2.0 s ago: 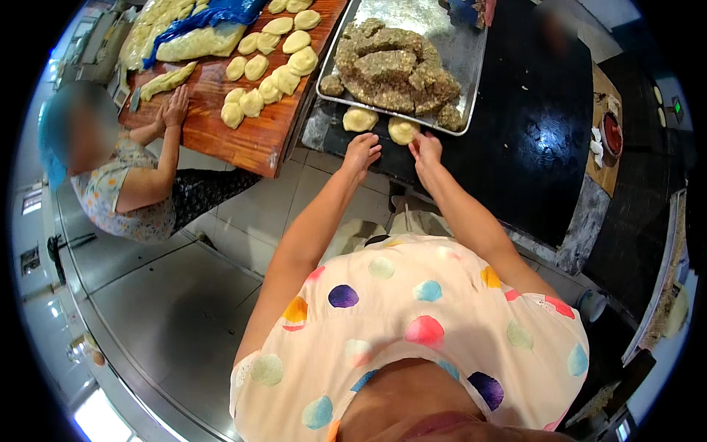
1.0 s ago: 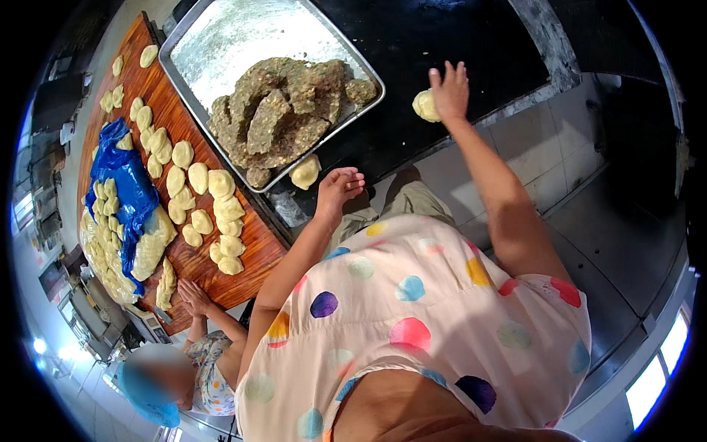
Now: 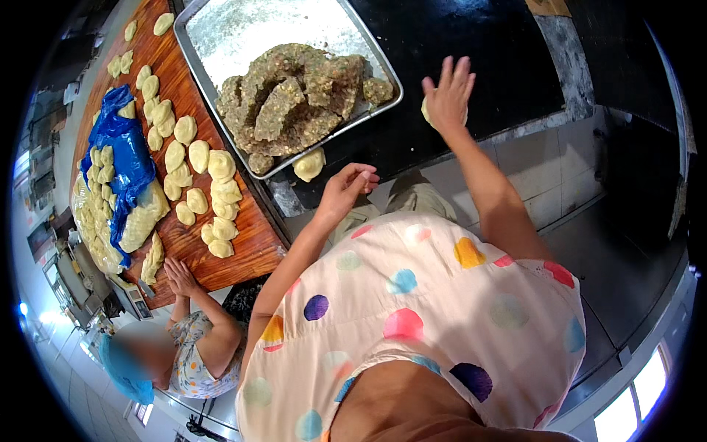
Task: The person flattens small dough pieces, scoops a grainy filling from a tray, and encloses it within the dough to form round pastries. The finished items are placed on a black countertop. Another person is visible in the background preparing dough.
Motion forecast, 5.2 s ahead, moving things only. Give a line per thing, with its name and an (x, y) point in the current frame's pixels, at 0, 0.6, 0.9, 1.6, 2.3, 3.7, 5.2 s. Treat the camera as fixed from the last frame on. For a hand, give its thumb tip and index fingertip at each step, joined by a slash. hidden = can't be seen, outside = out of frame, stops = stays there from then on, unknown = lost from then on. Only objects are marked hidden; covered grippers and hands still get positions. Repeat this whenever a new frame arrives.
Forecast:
pale yellow dough piece: (440, 109) (440, 108) (440, 78) outside outside (409, 146) (415, 113)
left hand: (367, 173)/(374, 172) (335, 174)/(342, 174) (343, 172)/(350, 173) (349, 164)/(356, 165) (347, 162)/(354, 163) (350, 176)/(356, 177) (412, 91)/(423, 93)
right hand: (423, 81)/(447, 59) (441, 108)/(454, 104) (445, 72)/(455, 67) outside outside (414, 140)/(422, 127) (419, 93)/(416, 88)

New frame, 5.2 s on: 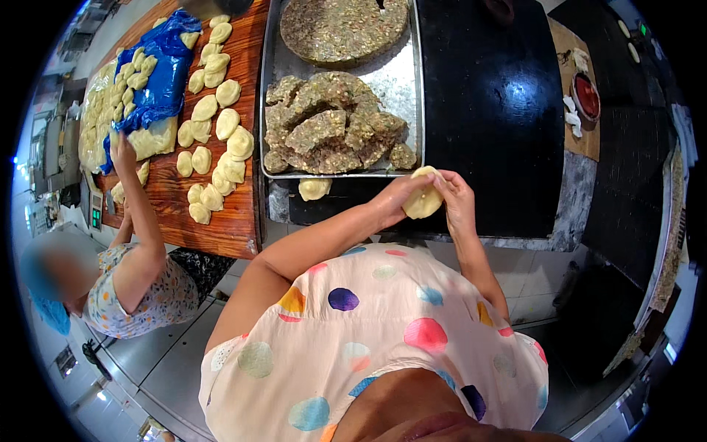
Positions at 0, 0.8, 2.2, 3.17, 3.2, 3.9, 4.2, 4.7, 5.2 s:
pale yellow dough piece: (423, 193) (472, 187) (449, 193) (250, 205) (249, 204) (276, 116) (318, 126) (378, 105) (373, 89)
lump of grainy filling: hidden hidden hidden (330, 88) (331, 86) (271, 86) (314, 104) (376, 104) (372, 98)
left hand: (431, 176)/(438, 180) (441, 199)/(443, 195) (412, 173)/(420, 178) (243, 208)/(255, 191) (242, 207)/(254, 189) (244, 103)/(272, 90) (293, 85)/(314, 80) (355, 86)/(373, 78) (359, 87)/(363, 79)
right hand: (435, 179)/(435, 173) (487, 154)/(508, 153) (453, 199)/(460, 190) (315, 90)/(324, 75) (316, 90)/(324, 74) (263, 105)/(266, 75) (301, 119)/(300, 89) (449, 91)/(431, 67) (377, 80)/(374, 68)

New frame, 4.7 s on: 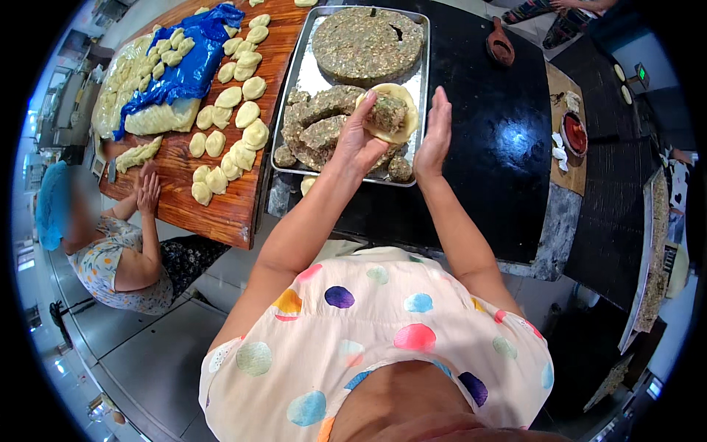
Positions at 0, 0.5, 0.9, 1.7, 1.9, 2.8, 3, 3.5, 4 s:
pale yellow dough piece: (388, 114) (385, 101) (371, 117) (370, 114) (369, 114) (362, 116) (369, 112) (346, 118) (361, 115)
lump of grainy filling: (387, 113) (383, 109) (366, 119) (366, 115) hidden hidden hidden hidden (363, 102)
left hand: (373, 94)/(387, 92) (374, 97)/(378, 93) (365, 97)/(374, 93) (351, 78)/(377, 90) (350, 96)/(371, 98) (351, 81)/(369, 91) (363, 83)/(372, 94) (328, 78)/(355, 85) (348, 86)/(361, 86)
right hand: (447, 107)/(435, 90) (390, 94)/(389, 85) (371, 97)/(374, 89) (391, 83)/(378, 79) (359, 101)/(356, 97) (371, 85)/(355, 87) (379, 83)/(359, 87) (351, 82)/(342, 84) (376, 77)/(357, 87)

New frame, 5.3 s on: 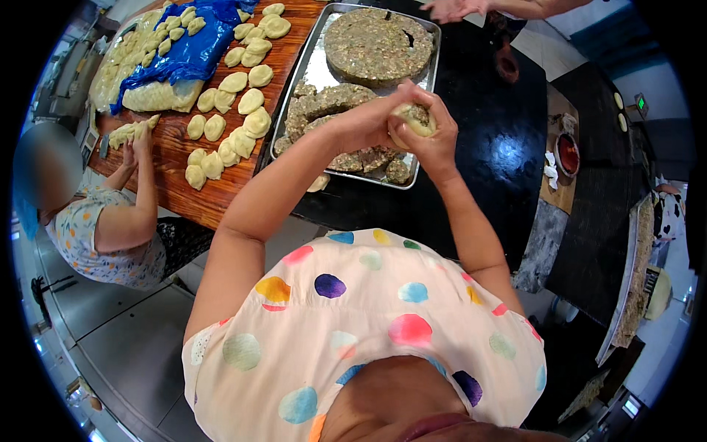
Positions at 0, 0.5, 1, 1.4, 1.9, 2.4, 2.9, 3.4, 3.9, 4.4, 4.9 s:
pale yellow dough piece: (413, 124) (412, 114) (405, 129) (394, 131) (399, 154) (418, 148) (413, 154) (417, 188) (510, 147) stops
pale yellow dough piece: (318, 182) (318, 182) (318, 182) (318, 182) (318, 182) (318, 182) (318, 182) (318, 182) (313, 177) (346, 200) (440, 214)
left hand: (406, 87)/(427, 104) (405, 82)/(423, 83) (386, 86)/(422, 93) (381, 93)/(412, 104) (392, 114)/(414, 124) (410, 103)/(442, 128) (416, 121)/(441, 137) (413, 150)/(423, 164) (299, 177)/(295, 174) (352, 203)/(346, 200) (419, 218)/(422, 212)
right hand: (396, 121)/(408, 92) (410, 102)/(424, 76) (396, 114)/(399, 115) (414, 119)/(412, 95) (414, 144)/(405, 138) (445, 132)/(435, 129) (458, 135)/(443, 123) (433, 168)/(422, 165) (508, 158)/(514, 161) (422, 215)/(424, 207) (464, 197)/(471, 198)

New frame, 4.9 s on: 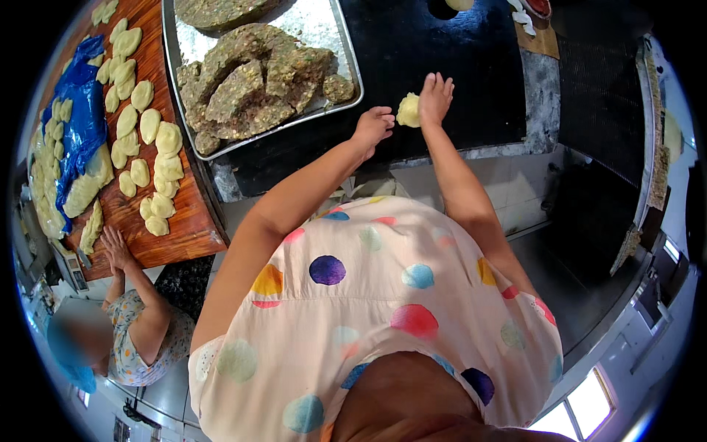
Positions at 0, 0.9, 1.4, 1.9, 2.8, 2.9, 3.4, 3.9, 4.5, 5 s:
pale yellow dough piece: (411, 110) (414, 109) (413, 107) (417, 108) (447, 62) (432, 49) (424, 56) (284, 154) (198, 191) (227, 184)
left hand: (390, 121)/(391, 112) (351, 147)/(358, 146) (339, 154)/(344, 152) (381, 117)/(380, 115) (373, 108)/(377, 114) (363, 112)/(368, 117) (324, 140)/(332, 141) (269, 181)/(278, 177) (201, 176)/(218, 152) (233, 168)/(243, 154)
right hand: (430, 76)/(440, 73) (410, 64)/(438, 53) (418, 89)/(443, 78) (410, 108)/(422, 100) (436, 59)/(444, 51) (422, 52)/(425, 42) (429, 54)/(430, 46) (300, 146)/(301, 137) (243, 87)/(235, 71) (328, 59)/(294, 34)

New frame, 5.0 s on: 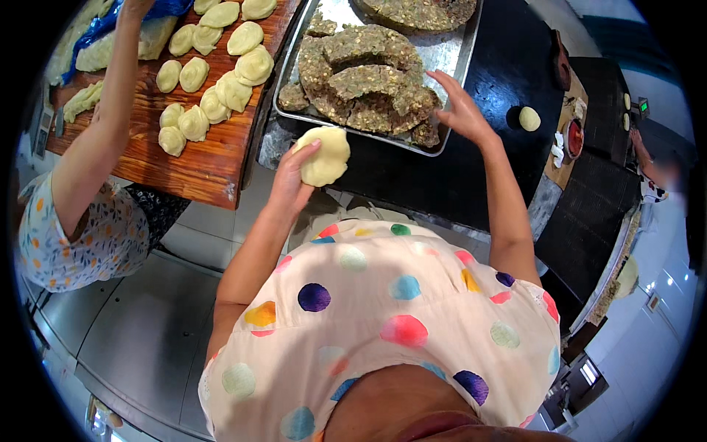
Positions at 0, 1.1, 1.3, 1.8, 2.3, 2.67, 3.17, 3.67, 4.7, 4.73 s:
pale yellow dough piece: (323, 155) (434, 98) (464, 96) (485, 78) (453, 73) (446, 58) (446, 60) (459, 63) (479, 87) (478, 86)
lump of grainy filling: (419, 104) (435, 94) (460, 88) (486, 90) (473, 76) (464, 65) (450, 51) (457, 64) (481, 80) (482, 80)
left hand: (317, 142)/(325, 135) (430, 65)/(438, 66) (459, 67)/(463, 67) (494, 72)/(490, 63) (452, 35)/(468, 51) (432, 19)/(447, 48) (450, 22)/(465, 38) (466, 24)/(461, 42) (468, 43)/(484, 59) (472, 48)/(484, 62)
right hand: (435, 110)/(429, 73) (428, 114)/(444, 70) (530, 104)/(508, 72) (510, 80)/(503, 63) (474, 57)/(463, 50) (459, 40)/(446, 36) (485, 43)/(468, 33) (488, 49)/(467, 39) (522, 77)/(488, 59) (520, 76)/(487, 59)

